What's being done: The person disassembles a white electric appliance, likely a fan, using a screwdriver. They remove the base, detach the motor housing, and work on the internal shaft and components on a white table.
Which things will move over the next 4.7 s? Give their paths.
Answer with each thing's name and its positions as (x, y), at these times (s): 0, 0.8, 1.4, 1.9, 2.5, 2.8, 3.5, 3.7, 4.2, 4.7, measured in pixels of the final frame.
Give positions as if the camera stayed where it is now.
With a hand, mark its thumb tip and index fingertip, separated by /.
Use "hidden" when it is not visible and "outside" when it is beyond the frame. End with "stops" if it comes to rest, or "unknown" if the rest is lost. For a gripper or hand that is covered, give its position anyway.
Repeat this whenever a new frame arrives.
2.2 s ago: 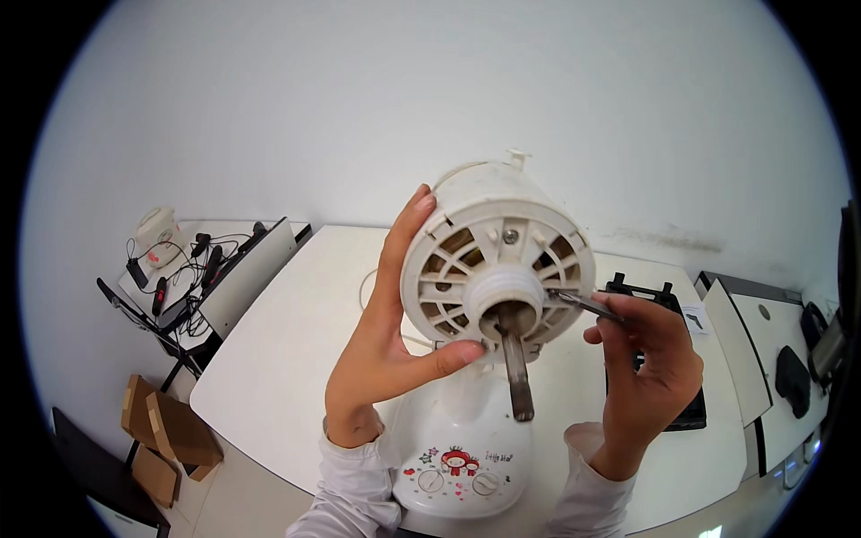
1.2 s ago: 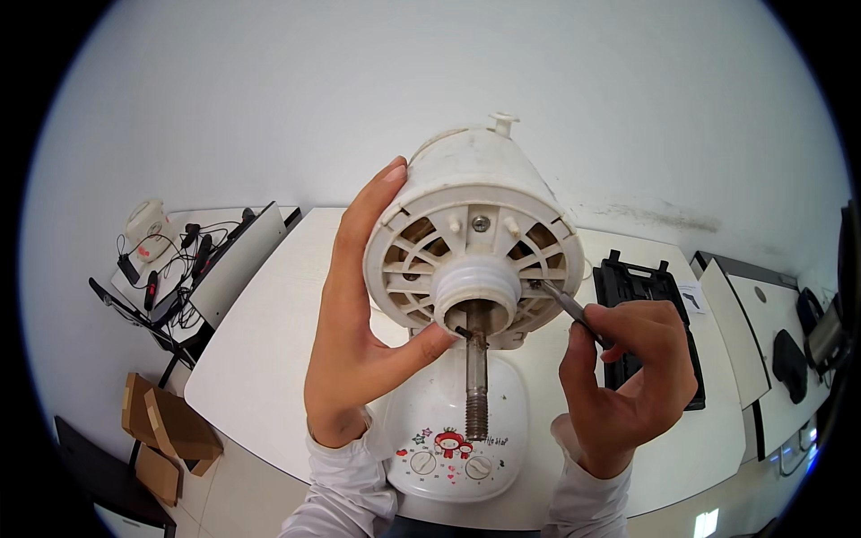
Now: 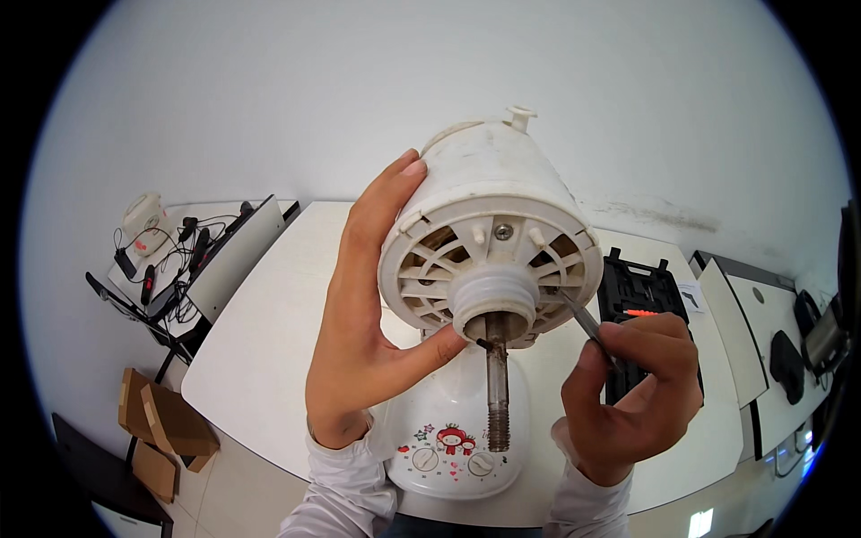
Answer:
white table fan with bare motor head: (490, 239) (489, 241) (520, 226) (525, 235) (523, 243) (520, 224) (518, 220) (516, 219) (527, 224) (524, 221)
metal screwdriver bit: (585, 321) (570, 329) (605, 282) (616, 289) (609, 296) (601, 278) (595, 270) (593, 269) (589, 267) (585, 256)
left hand: (468, 324)/(419, 172) (495, 336)/(442, 173) (515, 310)/(527, 219) (526, 322)/(413, 156) (513, 312)/(417, 174) (502, 280)/(412, 170) (494, 260)/(411, 162) (495, 264)/(412, 163) (517, 290)/(417, 149) (511, 283)/(413, 155)
right hand: (579, 338)/(605, 327) (552, 336)/(579, 328) (580, 283)/(607, 279) (601, 291)/(613, 281) (610, 301)/(609, 296) (600, 286)/(602, 285) (588, 277)/(594, 283) (587, 274)/(594, 285) (587, 282)/(595, 301) (579, 269)/(577, 306)

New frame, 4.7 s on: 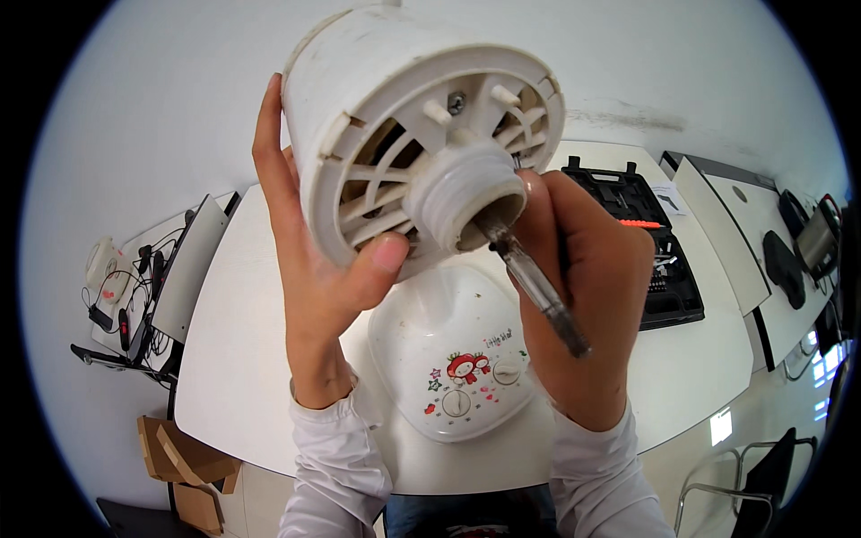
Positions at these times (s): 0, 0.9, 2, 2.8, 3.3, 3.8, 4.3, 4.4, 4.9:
white table fan with bare motor head: (424, 139) (418, 137) (416, 138) (417, 126) (423, 126) (423, 125) (397, 127) (392, 130) (384, 123)
metal screwdriver bit: (519, 167) (543, 179) (551, 176) (539, 161) (558, 149) (561, 167) (579, 291) (571, 305) (591, 347)
left hand: (405, 230)/(281, 105) (397, 220)/(280, 110) (404, 217)/(280, 114) (431, 216)/(270, 98) (470, 206)/(274, 102) (453, 221)/(281, 96) (378, 208)/(282, 98) (372, 208)/(281, 100) (411, 253)/(277, 106)
right hand: (513, 186)/(524, 236) (564, 208)/(580, 191) (555, 188)/(574, 187) (554, 177)/(566, 186) (570, 137)/(572, 171) (581, 170)/(568, 199) (505, 331)/(533, 233) (464, 326)/(498, 226) (476, 262)/(528, 214)

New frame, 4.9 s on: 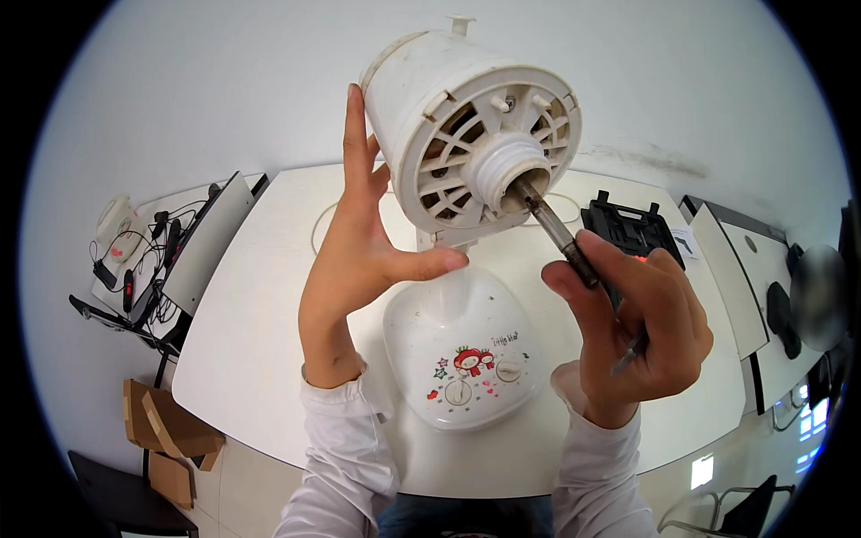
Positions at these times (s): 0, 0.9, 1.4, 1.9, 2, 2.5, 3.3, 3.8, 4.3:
white table fan with bare motor head: (474, 137) (523, 139) (483, 126) (414, 122) (404, 128) (416, 132) (396, 128) stops
metal screwdriver bit: (628, 355) (695, 362) (677, 304) (662, 267) (660, 261) (496, 273) (481, 259) (488, 237) (525, 240)
left hand: (470, 260)/(355, 97) (539, 258)/(514, 189) (504, 239)/(493, 203) (475, 263)/(478, 197) (470, 270)/(471, 194) (471, 282)/(468, 193) (464, 288)/(454, 187) (462, 278)/(459, 191) (466, 272)/(462, 185)
right hand: (537, 275)/(594, 240) (614, 257)/(679, 233) (730, 303)/(681, 207) (678, 219)/(640, 225) (621, 213)/(610, 227) (490, 255)/(500, 254) (494, 246)/(483, 221) (475, 221)/(471, 233) (497, 248)/(493, 212)

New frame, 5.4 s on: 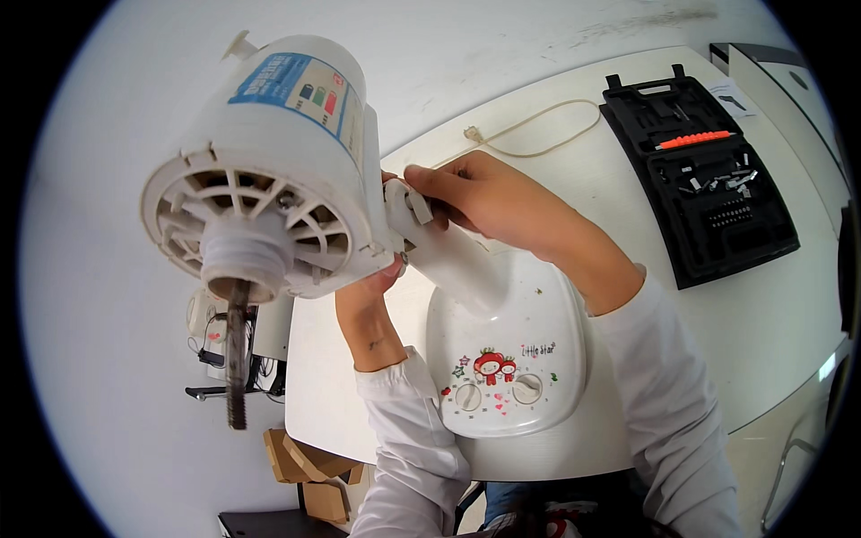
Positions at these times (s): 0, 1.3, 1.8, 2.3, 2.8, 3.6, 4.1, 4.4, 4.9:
white table fan with bare motor head: (269, 172) (313, 161) (390, 61) (343, 69) (344, 58) (360, 50) (391, 20) (388, 16) (385, 22)
metal screwdriver bit: (439, 207) (495, 202) hidden hidden hidden hidden hidden hidden hidden
left hand: (407, 264)/(383, 172) (421, 239)/(403, 176) (499, 194)/(413, 157) (477, 208)/(409, 166) (466, 205)/(418, 149) (482, 198)/(427, 143) (504, 191)/(445, 131) (502, 189)/(451, 126) (498, 198)/(444, 122)
right hand: (405, 184)/(434, 219) (442, 200)/(437, 171) (519, 131)/(510, 99) (499, 85)/(485, 111) (564, 147)/(546, 111) (523, 95)/(513, 115) (556, 125)/(528, 95) (562, 109)/(526, 85) (548, 117)/(521, 94)

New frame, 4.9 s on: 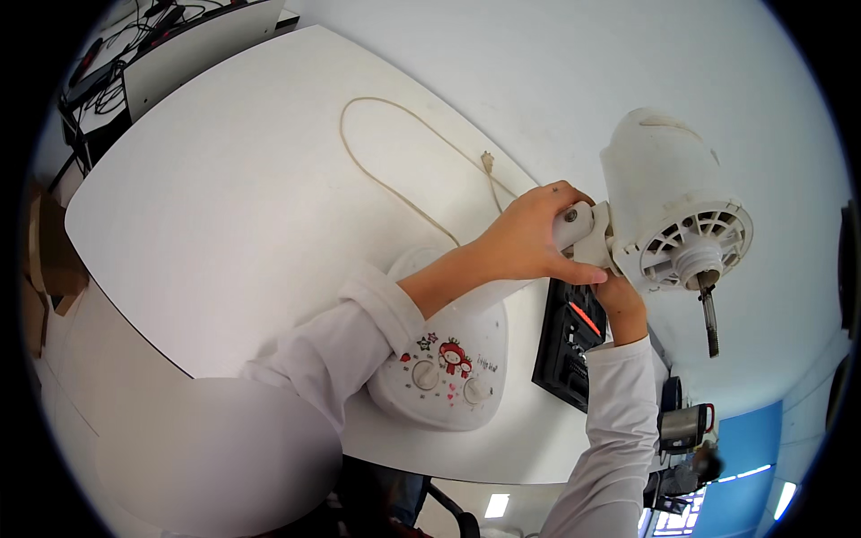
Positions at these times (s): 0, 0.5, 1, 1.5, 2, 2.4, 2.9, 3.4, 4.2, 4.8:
white table fan with bare motor head: (673, 202) (678, 216) (683, 224) (689, 224) (689, 220) (691, 220) (683, 219) (650, 221) (603, 200) (600, 176)
left hand: (594, 285)/(588, 208) (585, 310)/(601, 207) (578, 286)/(592, 214) (569, 286)/(591, 231) (575, 287)/(592, 226) (575, 281)/(589, 225) (569, 282)/(589, 224) (565, 285)/(571, 249) (556, 279)/(560, 260) (559, 269)/(563, 251)
right hand: (589, 253)/(592, 228) (585, 262)/(594, 237) (589, 271)/(599, 249) (585, 261)/(600, 241) (598, 273)/(602, 250) (607, 266)/(596, 270) (618, 253)/(610, 278) (581, 280)/(585, 267) (579, 259)/(594, 246) (569, 242)/(588, 237)

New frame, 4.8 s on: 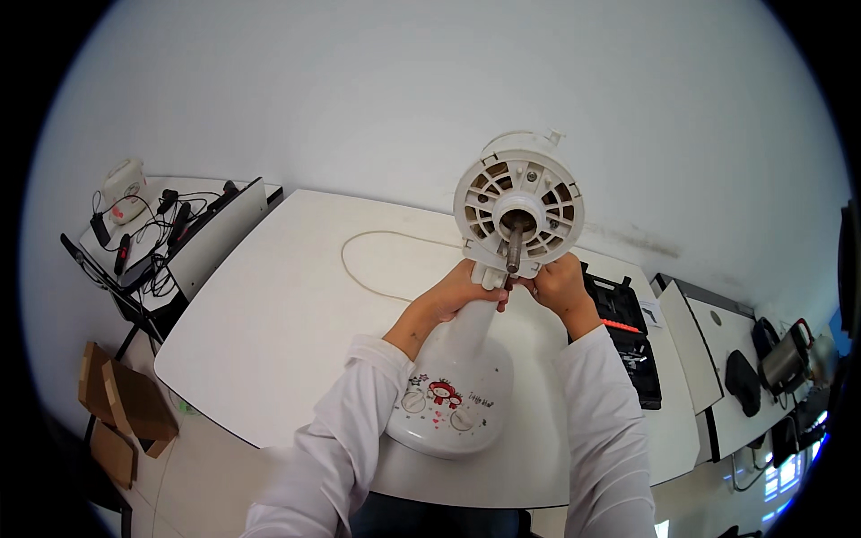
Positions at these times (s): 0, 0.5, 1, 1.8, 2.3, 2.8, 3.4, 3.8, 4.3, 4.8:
white table fan with bare motor head: (519, 204) (526, 200) (527, 211) (517, 226) (505, 236) (512, 234) stops
left hand: (507, 298)/(512, 282) (502, 292)/(505, 281) (504, 298)/(503, 289) (502, 305)/(500, 286) (486, 322)/(478, 283) (392, 437)/(395, 431) outside outside outside outside
right hand: (512, 272)/(522, 259) (512, 267)/(514, 271) (517, 282)/(518, 287) (525, 295)/(525, 294) (533, 369)/(524, 373) (530, 371)/(514, 379) stops

